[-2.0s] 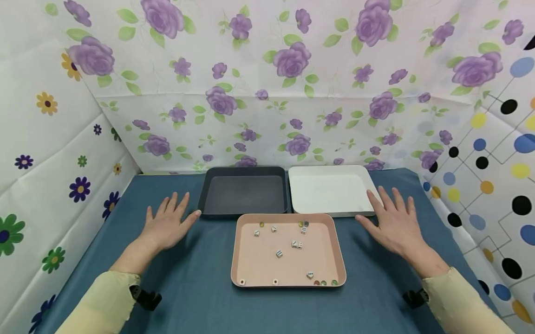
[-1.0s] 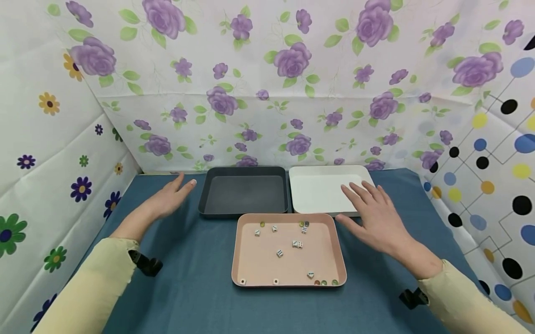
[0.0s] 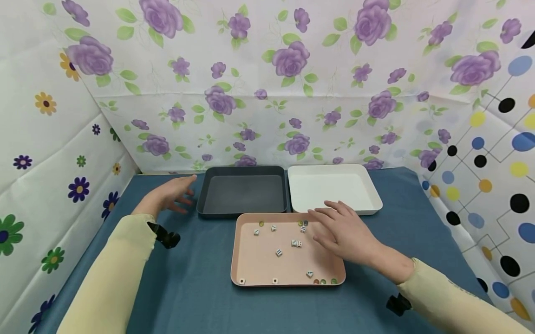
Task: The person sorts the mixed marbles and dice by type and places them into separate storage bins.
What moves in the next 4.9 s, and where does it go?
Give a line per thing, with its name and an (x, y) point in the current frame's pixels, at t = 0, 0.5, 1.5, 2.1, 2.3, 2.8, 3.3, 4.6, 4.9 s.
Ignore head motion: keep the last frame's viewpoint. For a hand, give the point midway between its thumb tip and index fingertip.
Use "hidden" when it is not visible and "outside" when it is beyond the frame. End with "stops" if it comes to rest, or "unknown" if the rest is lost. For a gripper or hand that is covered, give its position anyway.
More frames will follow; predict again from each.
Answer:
white die: (298, 244) (298, 244) (298, 244) (298, 244) (298, 244) (299, 243) (299, 244) (309, 234) (321, 217)
left hand: (194, 177) (200, 182) stops
right hand: (307, 222) (306, 228) (300, 235) (297, 236) (297, 240) (296, 241) (297, 242) (308, 235) (320, 218)

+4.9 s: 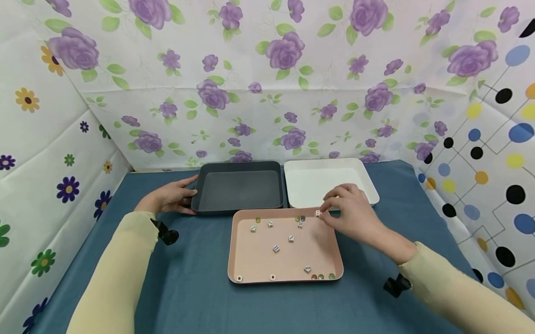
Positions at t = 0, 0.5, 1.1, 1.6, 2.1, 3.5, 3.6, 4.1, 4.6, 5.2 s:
white die: (318, 213) (344, 179) (351, 173) (353, 172) (347, 182) (344, 190) stops
right hand: (317, 214) (342, 181) (348, 175) (350, 174) (344, 182) (324, 182) (318, 190) (301, 216) (294, 227) (291, 234)

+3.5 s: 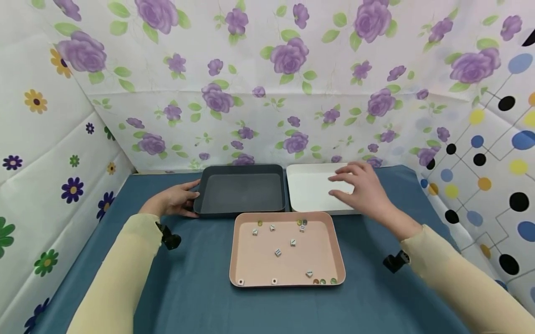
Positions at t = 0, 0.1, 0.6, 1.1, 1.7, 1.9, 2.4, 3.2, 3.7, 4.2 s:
white die: (293, 242) (293, 242) (293, 242) (293, 242) (293, 242) (293, 242) (293, 242) (293, 243) (294, 241) (301, 226)
right hand: (327, 186) (321, 194) (303, 220) (296, 230) (293, 238) (293, 239) (292, 240) (291, 240) (292, 239) (300, 226)

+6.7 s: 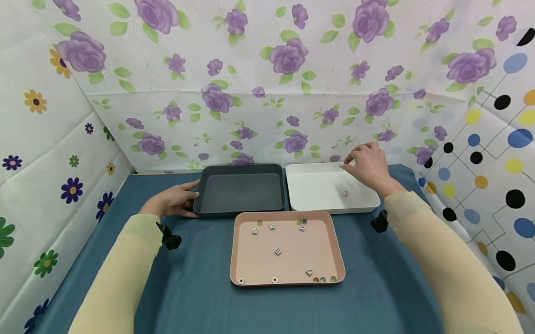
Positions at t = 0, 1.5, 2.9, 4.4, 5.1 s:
white die: (342, 165) (336, 185) stops
right hand: (340, 167) (334, 185) (327, 166) (280, 213) (277, 241)

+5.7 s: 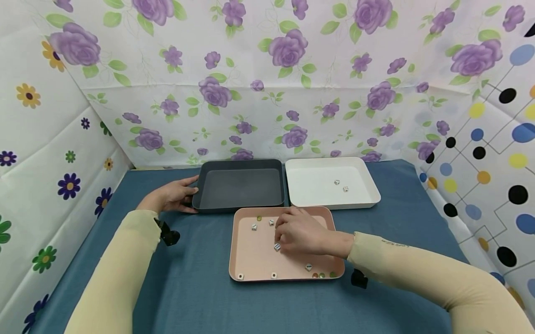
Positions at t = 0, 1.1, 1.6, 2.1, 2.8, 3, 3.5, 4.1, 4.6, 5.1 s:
white die: (278, 247) (277, 247) (280, 239) (284, 225) (299, 190) (311, 174) (336, 151) (344, 154) (342, 170) (338, 183)
right hand: (275, 244) (276, 245) (279, 235) (283, 223) (299, 190) (310, 176) (334, 154) (341, 156) (340, 170) (335, 183)

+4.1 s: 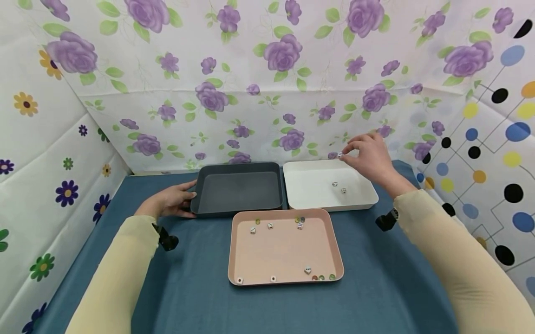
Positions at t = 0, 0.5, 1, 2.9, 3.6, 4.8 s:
white die: (340, 156) (339, 171) (335, 184) (333, 192) stops
right hand: (338, 158) (337, 172) (333, 185) (329, 178) (323, 179) (308, 197)

